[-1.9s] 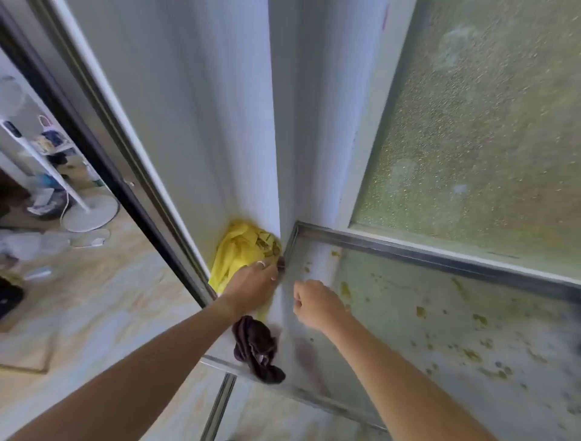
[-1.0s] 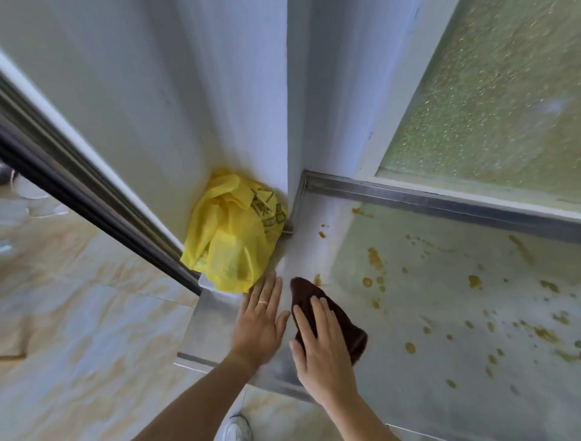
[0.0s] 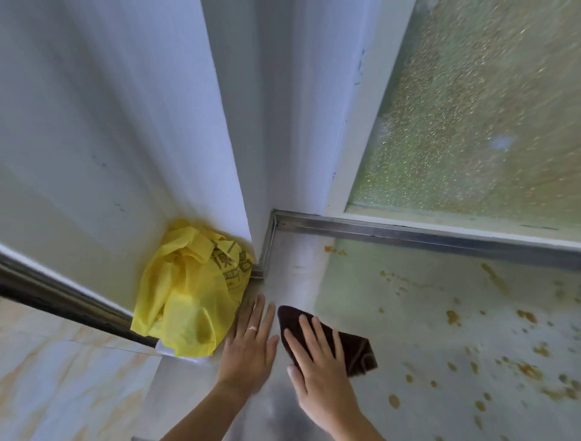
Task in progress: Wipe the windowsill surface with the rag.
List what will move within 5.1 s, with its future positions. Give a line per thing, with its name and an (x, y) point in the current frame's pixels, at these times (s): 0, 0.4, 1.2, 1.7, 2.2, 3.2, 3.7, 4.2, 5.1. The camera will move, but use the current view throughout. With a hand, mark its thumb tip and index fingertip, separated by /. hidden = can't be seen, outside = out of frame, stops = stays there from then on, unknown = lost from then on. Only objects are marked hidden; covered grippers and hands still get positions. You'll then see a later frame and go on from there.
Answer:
dark brown rag: (327, 346) (313, 279) (336, 275) (344, 241) (320, 244) (352, 324) (376, 318) (436, 353) (468, 347)
left hand: (273, 334)/(267, 303) (272, 338)/(268, 305) (290, 295)/(285, 274) (289, 300)/(283, 275) (297, 301)/(291, 268) (293, 333)/(286, 298) (286, 334)/(284, 307) (321, 350)/(309, 319) (378, 354)/(370, 330)
right hand: (290, 366)/(289, 332) (285, 275)/(288, 256) (305, 286)/(302, 265) (323, 254)/(320, 238) (296, 261)/(291, 244) (328, 320)/(325, 294) (372, 326)/(367, 302) (411, 339)/(407, 315) (434, 339)/(432, 316)

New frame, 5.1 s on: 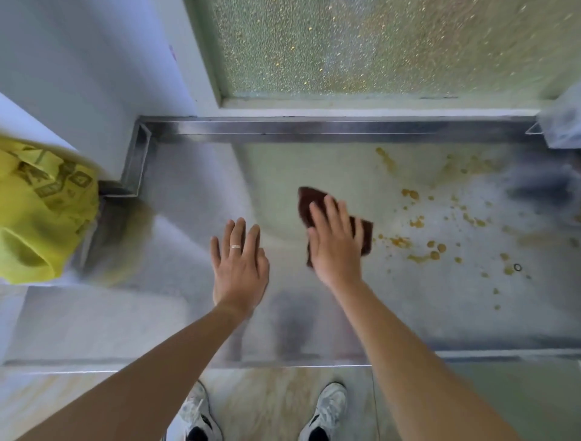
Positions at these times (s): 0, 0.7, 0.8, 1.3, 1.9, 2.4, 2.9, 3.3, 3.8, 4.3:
dark brown rag: (332, 227) (333, 277) (362, 249) (395, 198) (347, 165) (434, 164) (336, 160) (422, 166) (297, 147) (382, 154)
left hand: (257, 251)/(254, 230) (293, 242)/(292, 219) (296, 240)/(292, 215) (298, 238)/(293, 211) (294, 192)/(291, 174) (297, 192)/(292, 174) (286, 182)/(274, 167) (287, 184)/(276, 168) (266, 174)/(262, 165) (274, 182)/(270, 162)
right hand: (314, 228)/(316, 207) (313, 286)/(314, 256) (339, 252)/(344, 224) (385, 197)/(383, 178) (326, 165)/(325, 146) (419, 159)/(423, 142) (311, 163)/(308, 145) (400, 153)/(403, 141) (269, 156)/(263, 141) (360, 160)/(361, 146)

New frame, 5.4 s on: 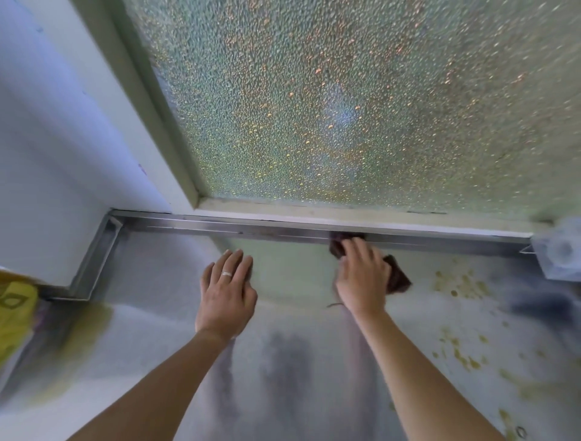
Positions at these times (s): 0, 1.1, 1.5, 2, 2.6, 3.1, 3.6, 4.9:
dark brown rag: (369, 265) (284, 248) (265, 247) (284, 247) (299, 254) (211, 243) (247, 261) (201, 256)
left hand: (246, 283)/(247, 261) (229, 277)/(230, 258) (216, 277)/(214, 250) (212, 278)/(204, 253) (205, 275)/(203, 253) (150, 274)/(148, 248) (157, 273)/(150, 246) (168, 292)/(164, 270)
right hand: (347, 262)/(346, 247) (256, 260)/(252, 242) (229, 258)/(224, 238) (250, 259)/(246, 241) (273, 260)/(271, 241) (181, 259)/(171, 238) (209, 260)/(222, 240) (186, 234)/(179, 215)

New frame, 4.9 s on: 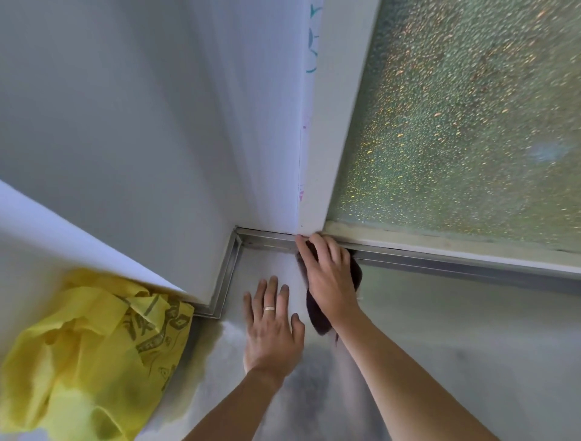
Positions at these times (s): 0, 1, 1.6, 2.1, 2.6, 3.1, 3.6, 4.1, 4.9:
dark brown rag: (327, 282) (353, 284) (379, 321) (485, 371) (454, 412) outside outside outside outside
left hand: (293, 317)/(283, 291) (294, 317)/(283, 292) (291, 318)/(285, 297) (361, 360)/(364, 346) (397, 372)/(391, 359) (396, 374)/(387, 360) (411, 386)/(412, 378) (507, 438)/(477, 398) (535, 371)/(526, 338)
right hand: (310, 257)/(304, 237) (355, 262)/(351, 248) (347, 333)/(346, 305) (488, 352)/(511, 342) (439, 404)/(430, 368) outside outside outside outside/(575, 373)

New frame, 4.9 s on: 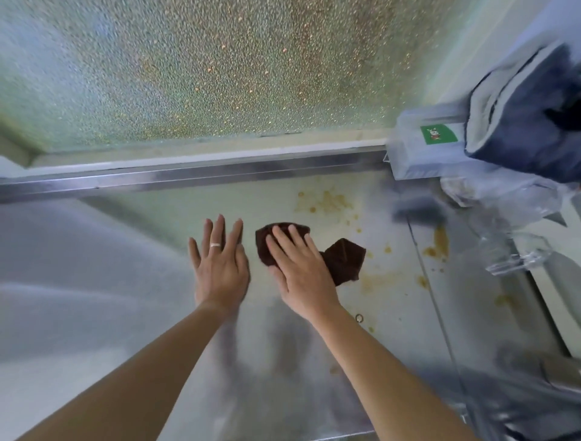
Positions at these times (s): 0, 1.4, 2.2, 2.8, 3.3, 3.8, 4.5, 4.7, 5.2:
dark brown rag: (310, 254) (370, 226) (434, 287) (389, 292) (385, 309) (306, 380) (311, 366) (378, 285) (333, 378)
left hand: (236, 246)/(236, 221) (239, 247)/(237, 222) (307, 273)/(309, 248) (307, 273)/(307, 250) (282, 309)/(284, 277) (276, 311)/(282, 281) (267, 315)/(274, 287) (271, 316)/(275, 288) (271, 310)/(278, 294)
right hand: (273, 265)/(271, 238) (355, 213)/(355, 192) (433, 276)/(463, 260) (396, 289)/(384, 262) (378, 303)/(396, 273) (291, 387)/(287, 350) (315, 359)/(298, 333) (383, 280)/(384, 257) (348, 351)/(339, 335)

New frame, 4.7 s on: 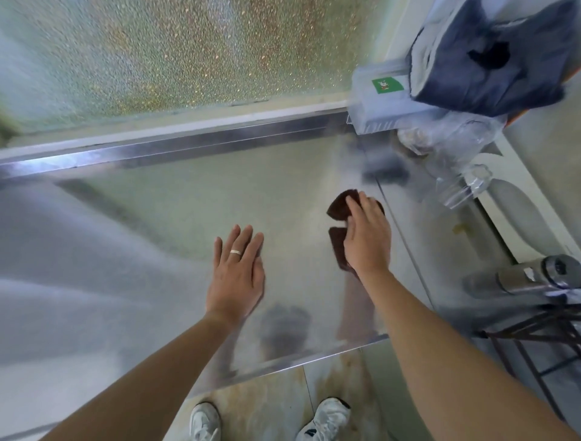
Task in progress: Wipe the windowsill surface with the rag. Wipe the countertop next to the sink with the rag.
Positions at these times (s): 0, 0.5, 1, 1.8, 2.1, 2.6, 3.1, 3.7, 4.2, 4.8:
dark brown rag: (350, 225) (315, 297) (342, 211) (457, 240) (461, 241) (424, 229) (392, 227) (382, 193) (411, 433) outside
left hand: (255, 258)/(258, 237) (255, 250)/(260, 240) (273, 251)/(270, 227) (347, 244)/(342, 220) (349, 244)/(343, 215) (350, 243)/(342, 214) (348, 242)/(342, 211) (350, 242)/(346, 213) (356, 345)/(354, 335) outside
right hand: (354, 220)/(353, 200) (326, 272)/(318, 261) (344, 205)/(346, 186) (455, 243)/(473, 234) (455, 229)/(478, 228) (415, 226)/(425, 210) (382, 229)/(385, 207) (371, 194)/(378, 172) (423, 415)/(416, 390) outside

